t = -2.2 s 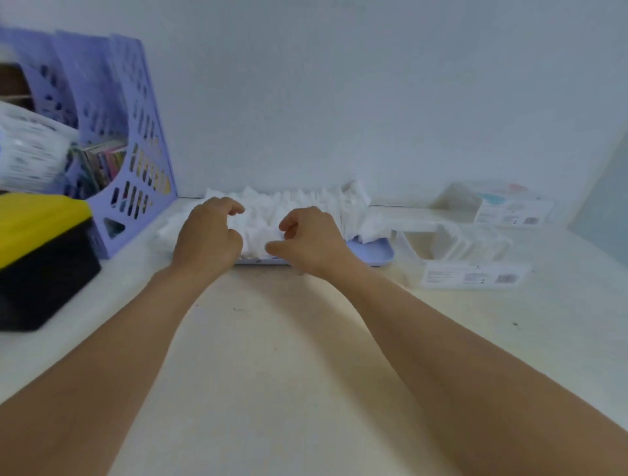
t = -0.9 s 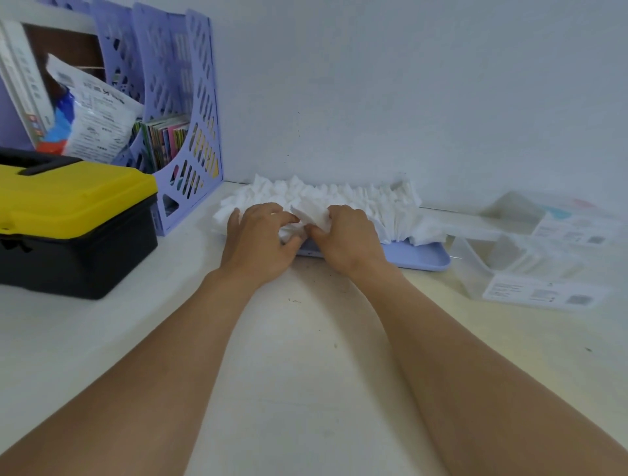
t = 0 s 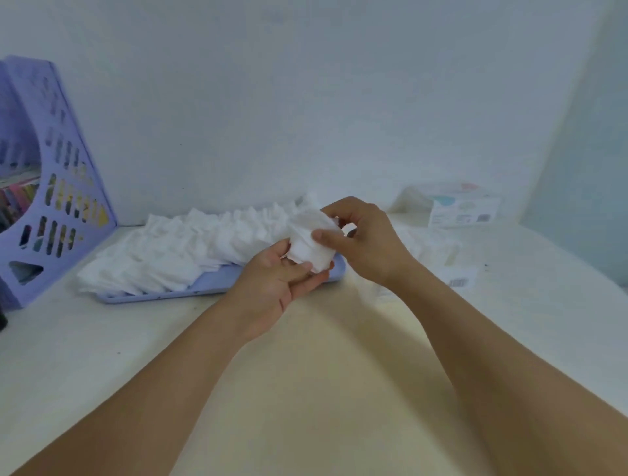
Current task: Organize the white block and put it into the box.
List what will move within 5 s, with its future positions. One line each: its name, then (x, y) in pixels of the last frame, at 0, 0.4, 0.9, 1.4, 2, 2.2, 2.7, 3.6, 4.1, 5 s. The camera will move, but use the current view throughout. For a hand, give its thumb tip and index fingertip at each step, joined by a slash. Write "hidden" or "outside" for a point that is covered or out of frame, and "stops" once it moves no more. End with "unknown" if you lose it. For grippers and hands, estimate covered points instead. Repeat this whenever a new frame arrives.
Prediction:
stack of white cotton pads: (312, 238) (318, 242) (305, 245) (291, 251) (299, 264) (303, 261) (307, 250) (307, 245) (306, 243) (298, 240)
left hand: (311, 261)/(318, 240) (303, 250)/(323, 246) (304, 267)/(304, 244) (278, 253)/(295, 247) (292, 249)/(295, 257) (292, 249)/(299, 249) (311, 265)/(312, 242) (283, 235)/(304, 233) (282, 234)/(301, 230) (291, 232)/(302, 221)
right hand: (317, 234)/(317, 226) (326, 231)/(320, 226) (313, 246)/(307, 237) (304, 247)/(300, 250) (313, 265)/(299, 264) (315, 260)/(301, 246) (314, 247)/(298, 226) (317, 242)/(325, 246) (316, 244)/(321, 241) (302, 233)/(300, 228)

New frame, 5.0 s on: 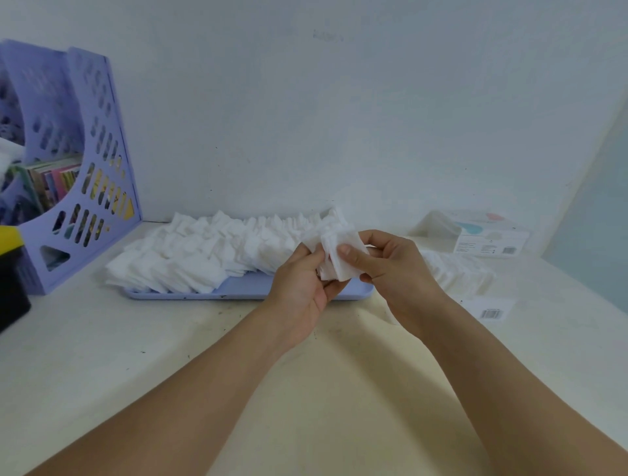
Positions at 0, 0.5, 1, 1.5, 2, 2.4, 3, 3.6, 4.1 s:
stack of white cotton pads: (337, 253) (342, 254) (348, 240) (351, 256) (351, 256) (363, 245) (355, 261) (380, 244) (416, 288)
left hand: (328, 245)/(338, 234) (334, 246)/(347, 239) (320, 247)/(330, 250) (336, 248)/(352, 246) (332, 259)/(353, 248) (339, 270)/(353, 251) (341, 268)/(357, 250) (355, 251)/(348, 231) (393, 318)/(407, 282)
right hand: (342, 248)/(338, 241) (338, 246)/(355, 239) (377, 217)/(380, 211) (350, 244)/(359, 243) (350, 245)/(347, 234) (372, 229)/(369, 226) (356, 246)/(360, 209) (386, 238)/(393, 225) (409, 268)/(422, 264)

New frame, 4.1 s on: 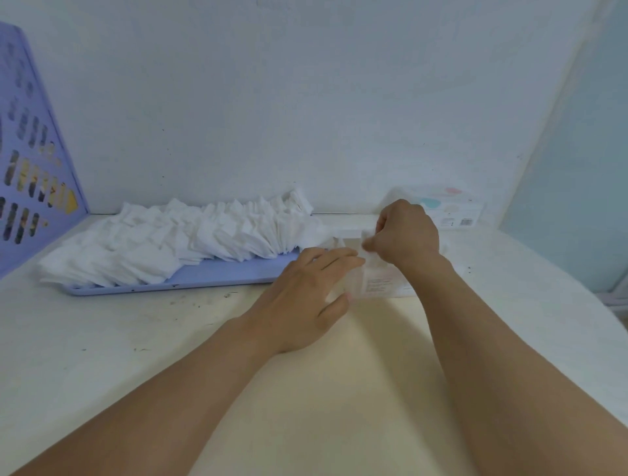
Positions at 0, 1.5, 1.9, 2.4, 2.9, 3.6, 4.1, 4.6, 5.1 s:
stack of white cotton pads: (113, 263) (95, 253) (102, 254) (183, 240) (248, 255) (285, 226) (271, 215) (288, 232) (290, 242)
left hand: (348, 294)/(361, 258) (81, 271)/(62, 243) (90, 247)/(72, 231) (193, 244)/(189, 243) (248, 263)/(249, 251) (248, 251)/(226, 221) (270, 216)/(260, 200) (289, 256)/(292, 234) (274, 246)/(286, 227)
right hand: (367, 245)/(379, 239) (93, 276)/(150, 268) (99, 271)/(138, 265) (209, 249)/(224, 243) (253, 271)/(270, 257) (292, 237)/(304, 237) (285, 218)/(274, 205) (287, 222)/(294, 216) (287, 238)/(291, 230)

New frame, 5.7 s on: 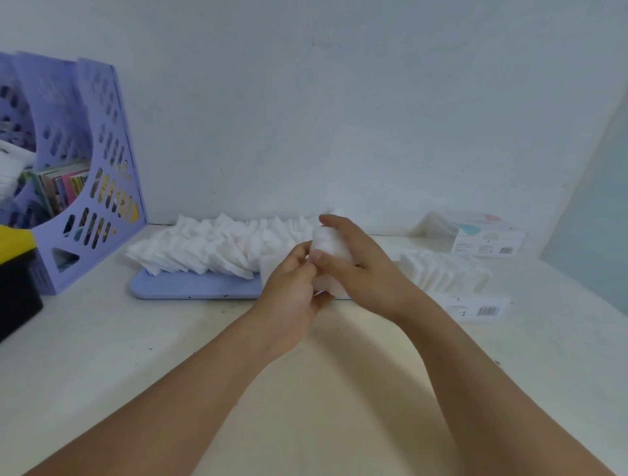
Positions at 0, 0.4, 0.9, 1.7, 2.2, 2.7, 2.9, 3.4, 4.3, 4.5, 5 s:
stack of white cotton pads: (330, 255) (318, 257) (316, 256) (317, 248) (422, 228) (406, 265) hidden hidden hidden hidden hidden
stack of white cotton pads: (272, 267) (272, 267) (272, 267) (272, 267) (272, 267) (272, 267) (272, 267) (272, 267) (287, 269) (297, 260) (315, 255)
left hand: (322, 264)/(336, 245) (296, 241)/(323, 239) (283, 227)/(328, 230) (314, 229)/(304, 229) (374, 299)/(383, 256) (401, 315)/(412, 293) (400, 318)/(414, 296) (398, 320)/(418, 298) (293, 269)/(260, 253) (301, 267)/(277, 245) (303, 259)/(311, 254)
right hand: (313, 252)/(319, 216) (317, 258)/(312, 221) (328, 254)/(314, 209) (317, 241)/(312, 245) (420, 227)/(435, 217) (394, 270)/(413, 242) (393, 272)/(409, 248) (378, 265)/(402, 240) (315, 281)/(303, 276) (308, 266)/(324, 249) (334, 245)/(336, 247)

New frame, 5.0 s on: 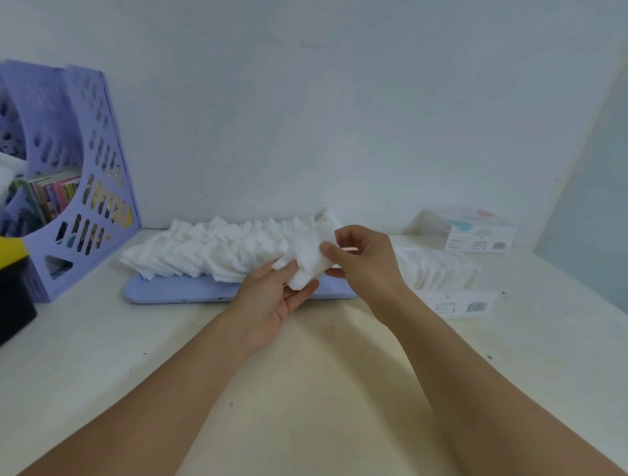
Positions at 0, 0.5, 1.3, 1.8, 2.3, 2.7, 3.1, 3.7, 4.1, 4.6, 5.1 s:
stack of white cotton pads: (308, 255) (309, 260) (318, 261) (315, 263) (312, 278) (310, 287) (313, 282) (321, 284) (322, 267) (403, 215) (384, 239)
left hand: (296, 260)/(304, 255) (293, 247)/(308, 247) (307, 259)/(331, 249) (321, 250)/(329, 251) (333, 266)/(340, 261) (329, 247)/(345, 265) (298, 227)/(344, 259) (338, 279)/(349, 275) (342, 287)/(352, 265) (380, 263)/(355, 241) (401, 277)/(385, 276)
right hand: (326, 245)/(328, 247) (323, 252)/(322, 253) (291, 281)/(300, 214) (299, 298)/(299, 225) (292, 318)/(287, 242) (311, 302)/(295, 235) (310, 271)/(303, 246) (312, 258)/(296, 239) (317, 259)/(312, 236) (408, 209)/(395, 216) (390, 231)/(399, 244)

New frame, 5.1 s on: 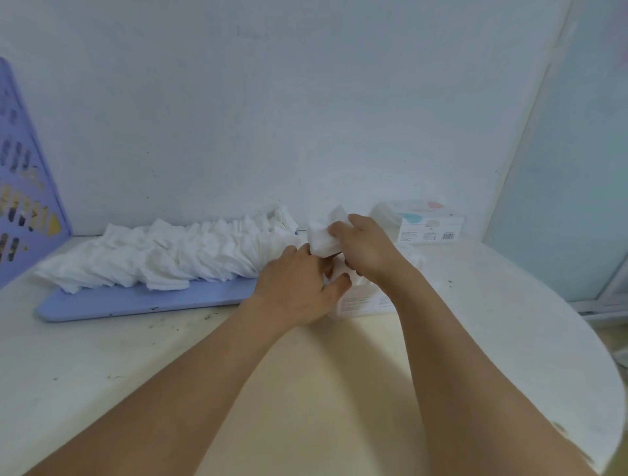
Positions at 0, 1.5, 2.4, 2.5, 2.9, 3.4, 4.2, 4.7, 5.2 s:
stack of white cotton pads: hidden hidden (292, 261) (291, 261) (288, 262) (292, 229) (270, 245) (271, 245) (274, 260)
left hand: (346, 273)/(333, 273) (316, 269)/(307, 253) (263, 304)/(241, 296) (264, 302)/(240, 293) (268, 302)/(243, 292) (249, 261)/(239, 275) (257, 261)/(263, 246) (257, 255)/(270, 244) (255, 262)/(274, 259)
right hand: (334, 226)/(342, 239) (331, 218)/(343, 228) (282, 227)/(293, 248) (275, 226)/(292, 252) (274, 246)/(287, 247) (294, 220)/(304, 201) (285, 241)/(288, 245) (278, 247)/(279, 257) (272, 266)/(272, 241)

